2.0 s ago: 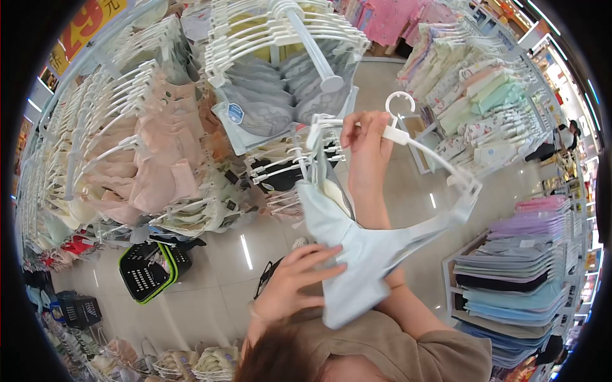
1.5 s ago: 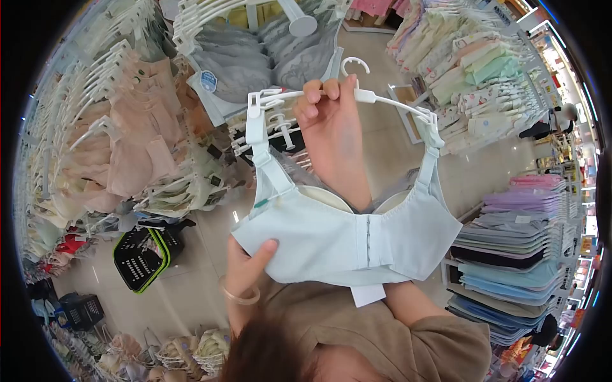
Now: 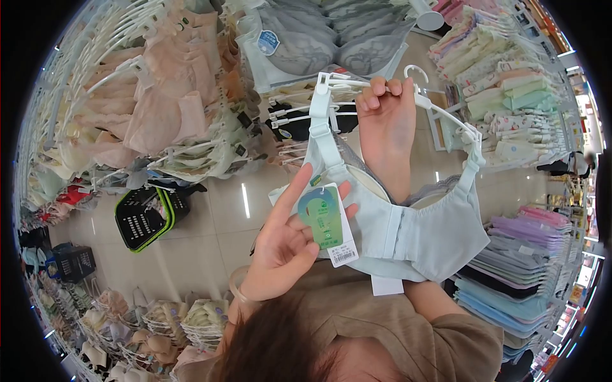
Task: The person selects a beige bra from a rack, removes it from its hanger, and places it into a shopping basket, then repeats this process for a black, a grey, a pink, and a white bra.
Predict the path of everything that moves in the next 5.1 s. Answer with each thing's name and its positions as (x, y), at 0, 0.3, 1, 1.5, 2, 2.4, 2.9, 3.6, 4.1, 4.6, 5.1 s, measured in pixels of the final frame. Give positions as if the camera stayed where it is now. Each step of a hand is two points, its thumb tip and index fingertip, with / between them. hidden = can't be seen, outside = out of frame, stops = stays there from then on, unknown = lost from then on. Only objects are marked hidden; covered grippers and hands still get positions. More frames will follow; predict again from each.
grey lace bra with pale blue band: (387, 224) (389, 226) (394, 244) (391, 241) (384, 236) (373, 229) (375, 226) (321, 210) (313, 200) (358, 182) (349, 127)
white plastic hanger: (416, 99) (416, 99) (431, 121) (423, 115) (418, 107) (408, 98) (403, 94) (373, 95) (380, 136) (405, 79) (374, 49)
left hand: (323, 243)/(302, 165) (328, 240)/(293, 165) (327, 244)/(327, 193) (321, 244)/(323, 193) (322, 246)/(317, 187) (313, 247)/(310, 186) (307, 241)/(306, 186) (242, 205)/(281, 184) (209, 217)/(250, 170) (248, 123)/(269, 127) (253, 71)/(268, 85)
right hand: (412, 81)/(396, 93) (412, 81)/(396, 93) (427, 103)/(412, 115) (418, 96)/(403, 109) (409, 89)/(394, 102) (397, 79)/(381, 93) (393, 74)/(372, 93) (379, 108)/(393, 111) (386, 143)/(397, 134) (430, 93)/(443, 85) (398, 51)/(412, 52)

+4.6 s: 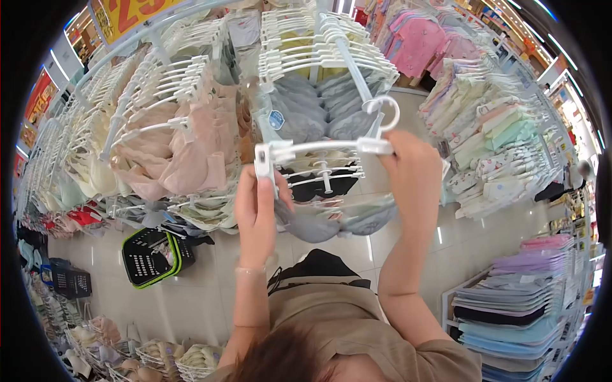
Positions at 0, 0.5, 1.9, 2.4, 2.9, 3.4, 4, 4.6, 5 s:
grey lace bra with pale blue band: (333, 216) (329, 183) (338, 186) (357, 183) (362, 208) (360, 246) (226, 333) (161, 317) (121, 276)
white plastic hanger: (373, 145) (353, 123) (332, 115) (297, 114) (316, 109) (335, 83) (335, 83) hidden hidden
left hand: (266, 177)/(277, 181) (268, 145)/(277, 154) (307, 164)/(305, 159) (357, 154)/(352, 145) (370, 182)/(366, 182) (350, 214)/(350, 213) (158, 315)/(164, 297) (159, 345)/(156, 330) (130, 300)/(134, 294)
right hand: (382, 153)/(390, 146) (362, 126)/(373, 124) (284, 150)/(277, 119) (375, 148)/(368, 142) (397, 147)/(395, 142) (375, 235)/(351, 202) (231, 317)/(219, 301) (146, 282)/(151, 275) (120, 283)/(115, 275)

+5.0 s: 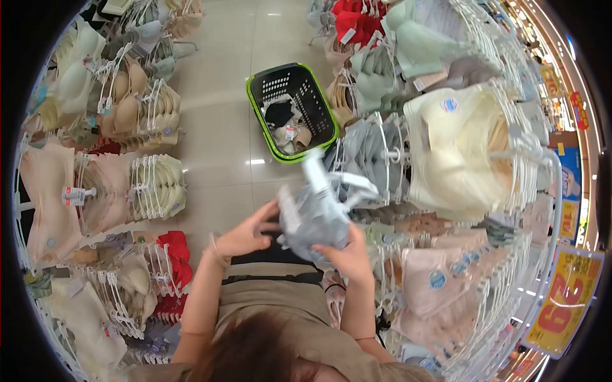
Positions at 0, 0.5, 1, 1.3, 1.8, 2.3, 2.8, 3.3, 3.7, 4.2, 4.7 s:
grey lace bra with pale blue band: (316, 218) (271, 153) (272, 105) (294, 110) (292, 116) (292, 123) (292, 115) (290, 122) stops
left hand: (277, 240)/(272, 197) (257, 158)/(262, 151) (261, 100)/(263, 111) (283, 115)/(279, 100) (280, 128)/(289, 120) (282, 132)/(288, 127) (281, 130)/(289, 122) (289, 113)/(294, 109) (270, 74)/(277, 72) (269, 120)/(286, 116) (279, 276)/(295, 275)
right hand: (312, 246)/(320, 218) (277, 151)/(294, 135) (273, 109)/(280, 111) (294, 116)/(299, 119) (293, 121)/(305, 123) (282, 136)/(290, 128) (286, 128)/(292, 123) (280, 127)/(282, 127) (278, 100)/(284, 97) (276, 175)/(285, 171) (290, 334)/(298, 332)

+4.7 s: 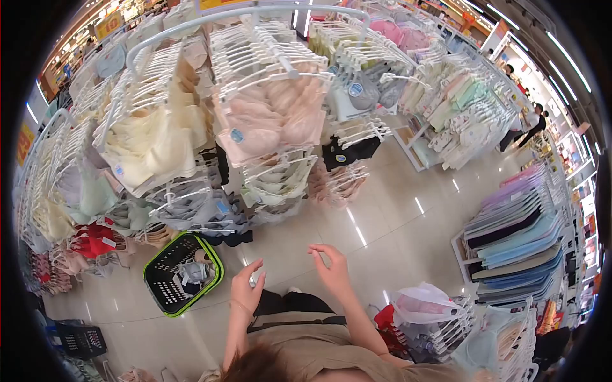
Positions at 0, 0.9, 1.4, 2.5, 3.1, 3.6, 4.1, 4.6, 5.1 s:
pale pink lace bra: (273, 137) (273, 137) (274, 145) (291, 148) (261, 177) (270, 176) (266, 171) (261, 175) (254, 202)
left hand: (264, 275)/(261, 261) (256, 162)/(218, 146) (244, 166)/(234, 161) (300, 174)/(299, 174) (263, 188)/(269, 185) (268, 192)/(274, 189) (271, 200)/(275, 195) (270, 207)/(274, 202) (247, 223)/(250, 212)
right hand: (315, 254)/(313, 247) (327, 126)/(335, 110) (314, 132)/(321, 120) (344, 83)/(333, 84) (341, 76)/(328, 80) (307, 111)/(310, 103) (224, 114)/(233, 104) (218, 107)/(234, 104) (214, 108)/(231, 103)

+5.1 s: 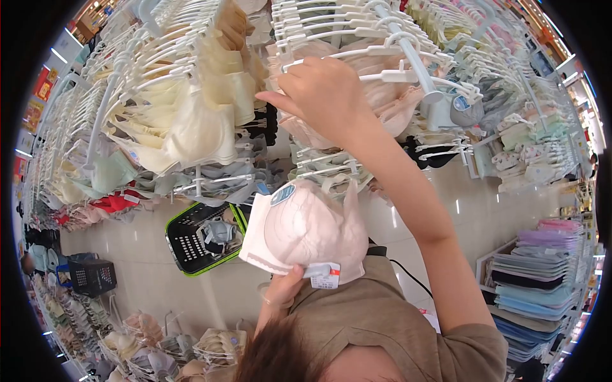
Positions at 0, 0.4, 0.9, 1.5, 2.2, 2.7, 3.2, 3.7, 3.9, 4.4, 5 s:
pale pink lace bra: (308, 229) (306, 237) (310, 229) (331, 223) (367, 248) (383, 245) (394, 239) (390, 237) (395, 233) (398, 232) (396, 238)
left hand: (296, 266)/(300, 238) (268, 284)/(285, 239) (257, 266)/(282, 221) (291, 263)/(282, 222) (234, 298)/(267, 247) (314, 307)/(301, 261) (327, 308)/(316, 256) (328, 305)/(311, 258) (331, 298)/(315, 251) (339, 298)/(323, 252) (338, 304)/(321, 259)
right hand: (269, 99)/(300, 95) (315, 127)/(306, 101) (365, 216)/(334, 224) (381, 242)/(374, 212) (413, 255)/(402, 235) (436, 243)/(422, 226) (444, 227)/(426, 215) stops

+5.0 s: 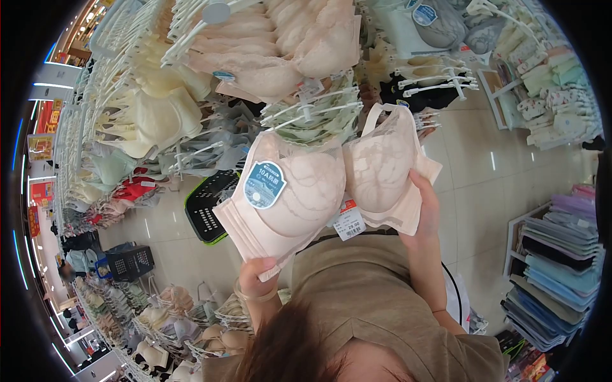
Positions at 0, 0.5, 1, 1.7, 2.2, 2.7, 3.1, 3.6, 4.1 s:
pale pink lace bra: (335, 188) (336, 191) (335, 199) (260, 213) (328, 224) (365, 219) (341, 222) (344, 214) (322, 212)
left hand: (265, 263)/(256, 215) (249, 246)/(257, 211) (245, 248)/(256, 213) (207, 266)/(219, 228) (380, 303)/(381, 232) (268, 249)/(272, 227) (274, 236)/(279, 204) (271, 233)/(270, 202) (258, 240)/(252, 207)
right hand: (413, 171)/(395, 157) (415, 177)/(397, 160) (415, 185)/(397, 167) (385, 210)/(395, 165) (391, 209)/(350, 194) (370, 208)/(361, 177) (360, 194)/(364, 161) (438, 206)/(410, 179) (389, 202)/(379, 193)

